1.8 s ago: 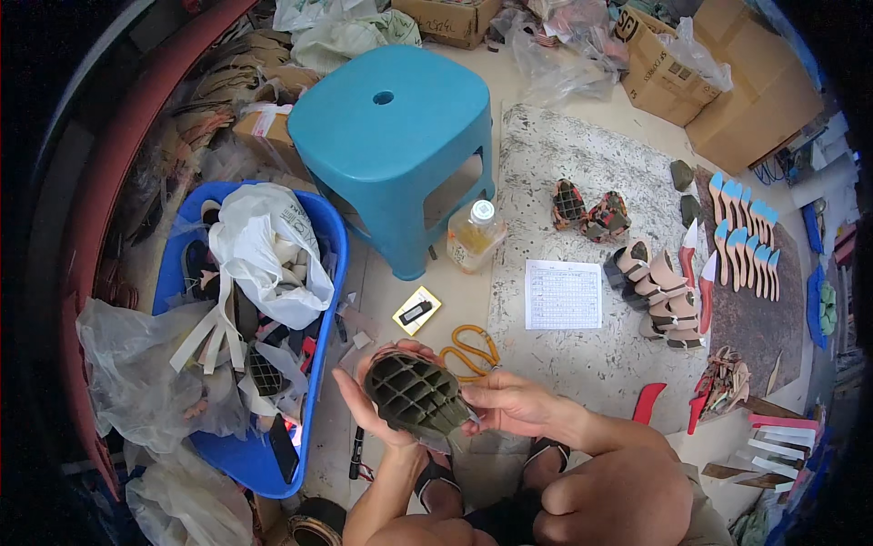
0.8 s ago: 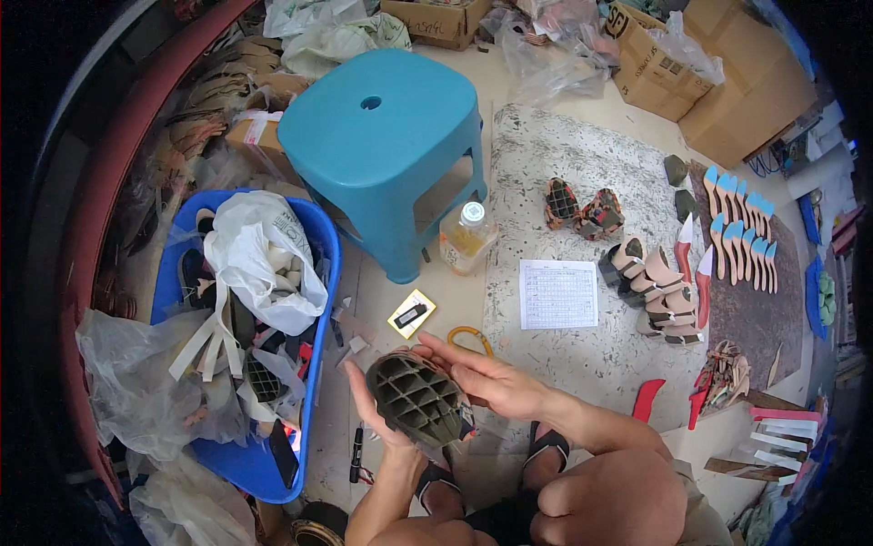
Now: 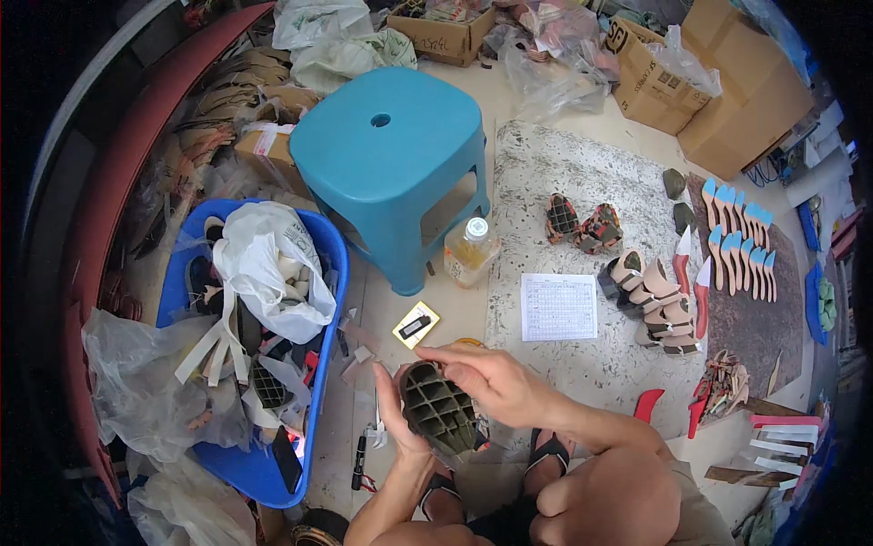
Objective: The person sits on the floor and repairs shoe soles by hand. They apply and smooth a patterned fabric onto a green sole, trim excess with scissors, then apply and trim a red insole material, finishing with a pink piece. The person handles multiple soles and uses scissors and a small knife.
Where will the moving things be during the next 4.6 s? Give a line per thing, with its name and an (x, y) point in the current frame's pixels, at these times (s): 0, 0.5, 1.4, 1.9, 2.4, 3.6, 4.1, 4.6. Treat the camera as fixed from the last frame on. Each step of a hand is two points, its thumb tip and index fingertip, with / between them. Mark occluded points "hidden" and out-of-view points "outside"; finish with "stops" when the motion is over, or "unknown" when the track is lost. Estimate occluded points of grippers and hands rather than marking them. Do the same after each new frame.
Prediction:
green wedge sole with floral fabric: (441, 407) (431, 400) (461, 419) (458, 414) (464, 418) (449, 416) (448, 410) (456, 408)
left hand: (371, 367)/(428, 366) (361, 369)/(424, 356) (434, 358)/(465, 378) (416, 361)/(449, 374) (418, 364)/(449, 377) (394, 365)/(425, 382) (381, 374)/(409, 381) (376, 387)/(419, 383)
right hand: (450, 371)/(426, 347) (449, 393)/(428, 350) (475, 404)/(476, 391) (492, 360)/(472, 346) (469, 386)/(462, 387) (469, 388)/(443, 374) (466, 387)/(445, 366) (476, 386)/(454, 377)

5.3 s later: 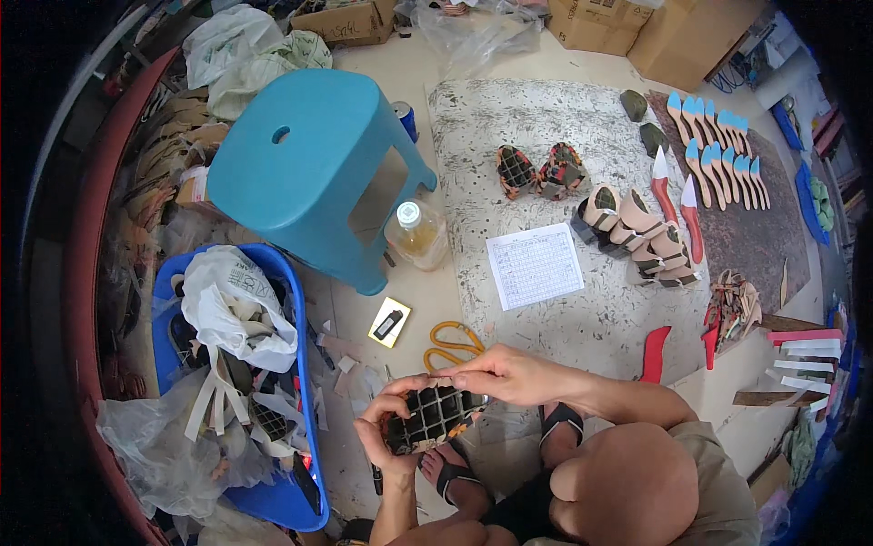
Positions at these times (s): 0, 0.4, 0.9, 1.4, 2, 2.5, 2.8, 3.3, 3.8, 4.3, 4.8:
green wedge sole with floral fabric: (431, 418) (423, 413) (416, 407) (413, 407) (422, 396) (456, 377) (454, 383) (459, 407) (445, 389) (443, 399) (435, 391)
left hand: (346, 419)/(408, 418) (336, 424)/(397, 417) (331, 435)/(389, 416) (334, 447)/(390, 416) (372, 458)/(407, 417) (435, 412)/(405, 364) (406, 380)/(411, 343) (415, 369)/(424, 356) (394, 386)/(422, 355) (422, 424)/(419, 376) (400, 407)/(410, 371)
right hand: (456, 382)/(434, 381) (457, 373)/(432, 371) (457, 363)/(424, 359) (453, 359)/(424, 357) (450, 344)/(417, 345) (452, 328)/(423, 322) (451, 351)/(429, 340) (434, 367)/(413, 358) (457, 357)/(424, 341) (457, 396)/(428, 364) (450, 398)/(427, 348)

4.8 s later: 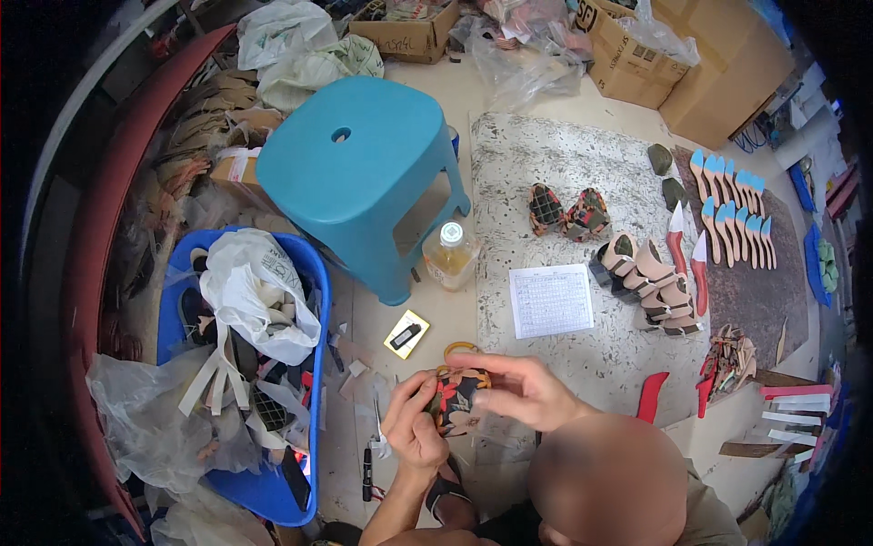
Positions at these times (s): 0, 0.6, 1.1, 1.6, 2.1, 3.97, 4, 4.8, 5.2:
green wedge sole with floral fabric: (457, 400) (458, 382) (465, 393) (456, 389) (458, 399) (435, 394) (430, 394) (412, 381) (397, 389)
left hand: (423, 410)/(434, 379) (433, 400)/(421, 368) (481, 417)/(434, 376) (473, 420)/(422, 379) (491, 427)/(433, 390) (385, 382)/(421, 365) (379, 380)/(416, 365) (358, 373)/(410, 341) (338, 386)/(381, 349)
right hand: (472, 407)/(454, 359) (456, 391)/(459, 357) (476, 367)/(458, 367) (468, 399)/(444, 357) (463, 393)/(449, 386) (465, 436)/(442, 358) (465, 434)/(442, 361) (461, 395)/(449, 396) (501, 399)/(496, 366)

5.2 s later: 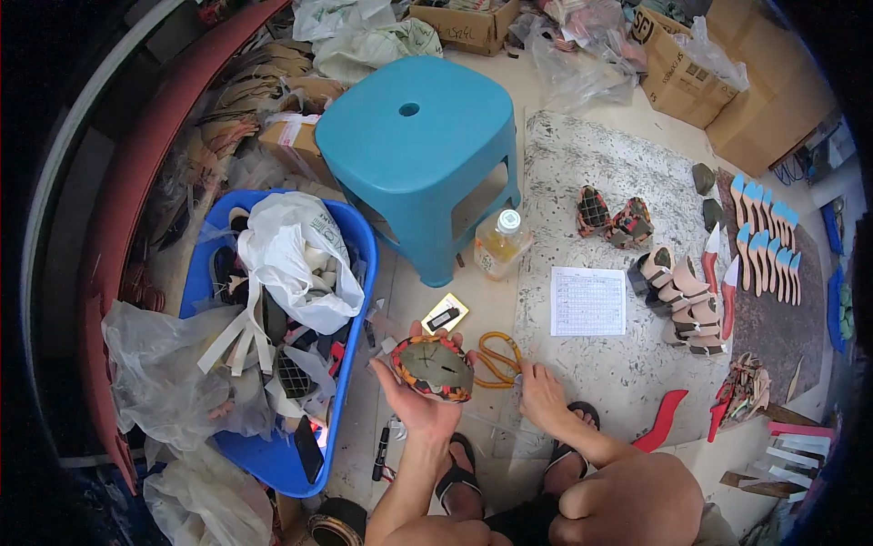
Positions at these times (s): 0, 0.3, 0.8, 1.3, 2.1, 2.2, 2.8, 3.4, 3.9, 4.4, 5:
green wedge sole with floral fabric: (432, 369) (417, 380) (417, 379) (426, 374) (420, 374) (427, 372) (418, 375) (442, 377) (481, 428) (477, 399) (524, 350)
yellow-handled scissors: (502, 364) (507, 362) (511, 346) (495, 386) (477, 382) (498, 402) (495, 366) (522, 347) (500, 372) stops
left hand: (373, 359)/(421, 327) (358, 369)/(406, 345) (357, 373)/(402, 346) (378, 364)/(420, 343) (395, 361)/(421, 345) (397, 360)/(422, 344) (368, 363)/(406, 342) (386, 355)/(438, 341) (434, 366)/(469, 363) (435, 375)/(464, 396) (419, 337)/(432, 328)
right hand: (525, 394)/(525, 361) (526, 376)/(527, 351) (517, 379)/(514, 373) (505, 407)/(499, 391) (497, 406)/(491, 392) (494, 406)/(488, 393) (500, 394)/(494, 379) (529, 371)/(532, 352) (460, 393)/(452, 376) (472, 395)/(468, 359) (552, 375)/(550, 357)

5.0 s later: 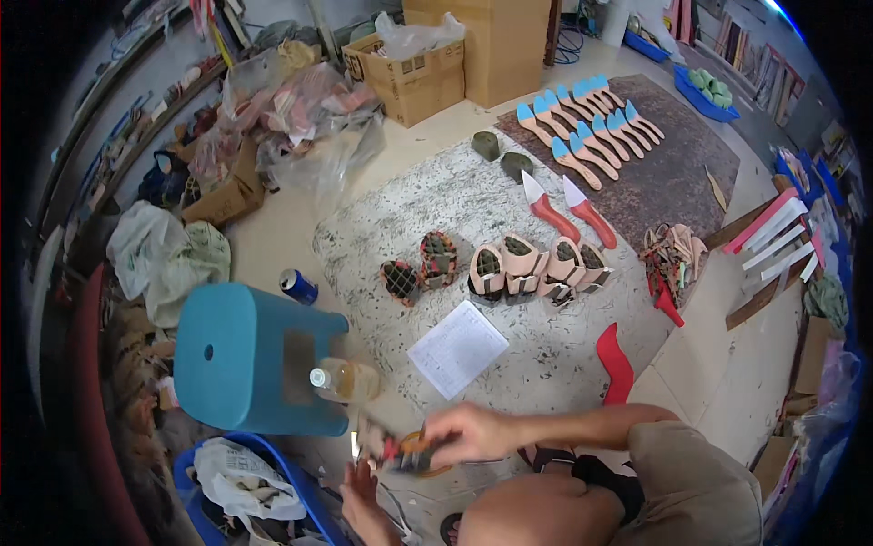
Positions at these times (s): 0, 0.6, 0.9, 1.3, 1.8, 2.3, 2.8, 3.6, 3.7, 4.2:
green wedge sole with floral fabric: (404, 452) (405, 277) stops
red fabric piece with pink backing: (615, 366) (615, 366) (615, 379) (607, 372) outside outside (492, 415) (562, 278) (582, 288) (461, 356)
red curved fabric piece: hidden hidden (610, 404) (609, 392) (325, 531) (303, 482) (224, 369) (201, 370) stops
left hand: (338, 487)/(351, 468) (339, 535)/(338, 527) (356, 496)/(364, 497) (357, 502)/(365, 498) (269, 449)/(333, 441) (267, 454)/(307, 432) (211, 363)/(190, 343) (532, 299)/(489, 257) (550, 297)/(515, 266) (498, 378)/(487, 379)
right hand: (439, 455)/(429, 441) (463, 298)/(463, 291) (619, 375)/(635, 361) (613, 374)/(617, 369) (335, 495)/(316, 497) (322, 517)/(304, 513) (453, 327)/(441, 305) (534, 266)/(540, 264) (532, 273)/(530, 272) (500, 167)/(504, 144)

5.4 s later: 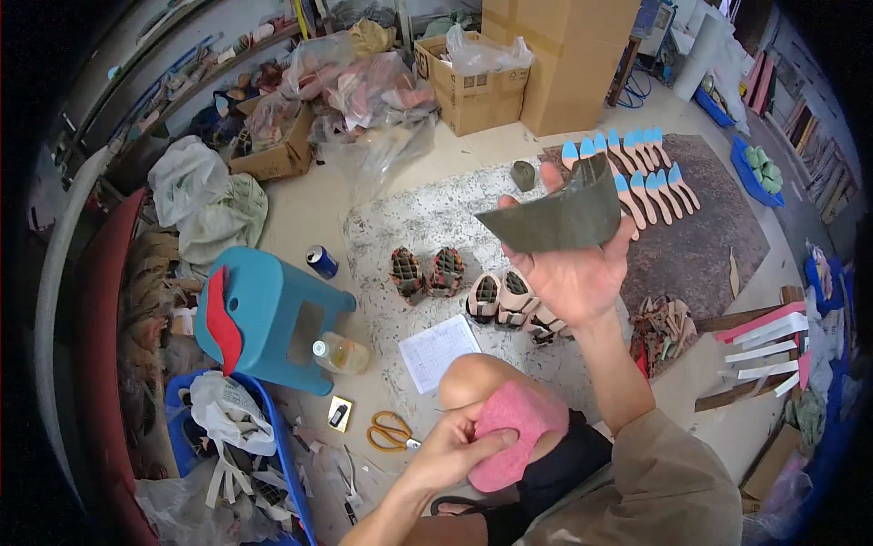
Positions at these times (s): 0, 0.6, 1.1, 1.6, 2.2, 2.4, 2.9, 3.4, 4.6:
red fabric piece with pink backing: (516, 431) (448, 457) (444, 442) (445, 440) (446, 441) (449, 439) (441, 434) (380, 456) (424, 432)
bare dark green wedge sole: (562, 214) (555, 402) (480, 465) (477, 469) (476, 472) (481, 473) (466, 474) (430, 474) (461, 474)
left hand: (510, 436)/(518, 411) (447, 468)/(457, 452) (437, 468)/(451, 445) (437, 472)/(449, 446) (435, 475)/(446, 447) (436, 477)/(448, 448) (422, 478)/(427, 447) (412, 477)/(343, 430) (442, 473)/(392, 443)
right hand: (641, 221)/(548, 173) (530, 392)/(506, 375) (491, 465)/(481, 451) (495, 465)/(479, 460) (497, 467)/(482, 463) (499, 468)/(485, 465) (493, 470)/(475, 472) (435, 465)/(408, 479) (424, 402)/(414, 415)

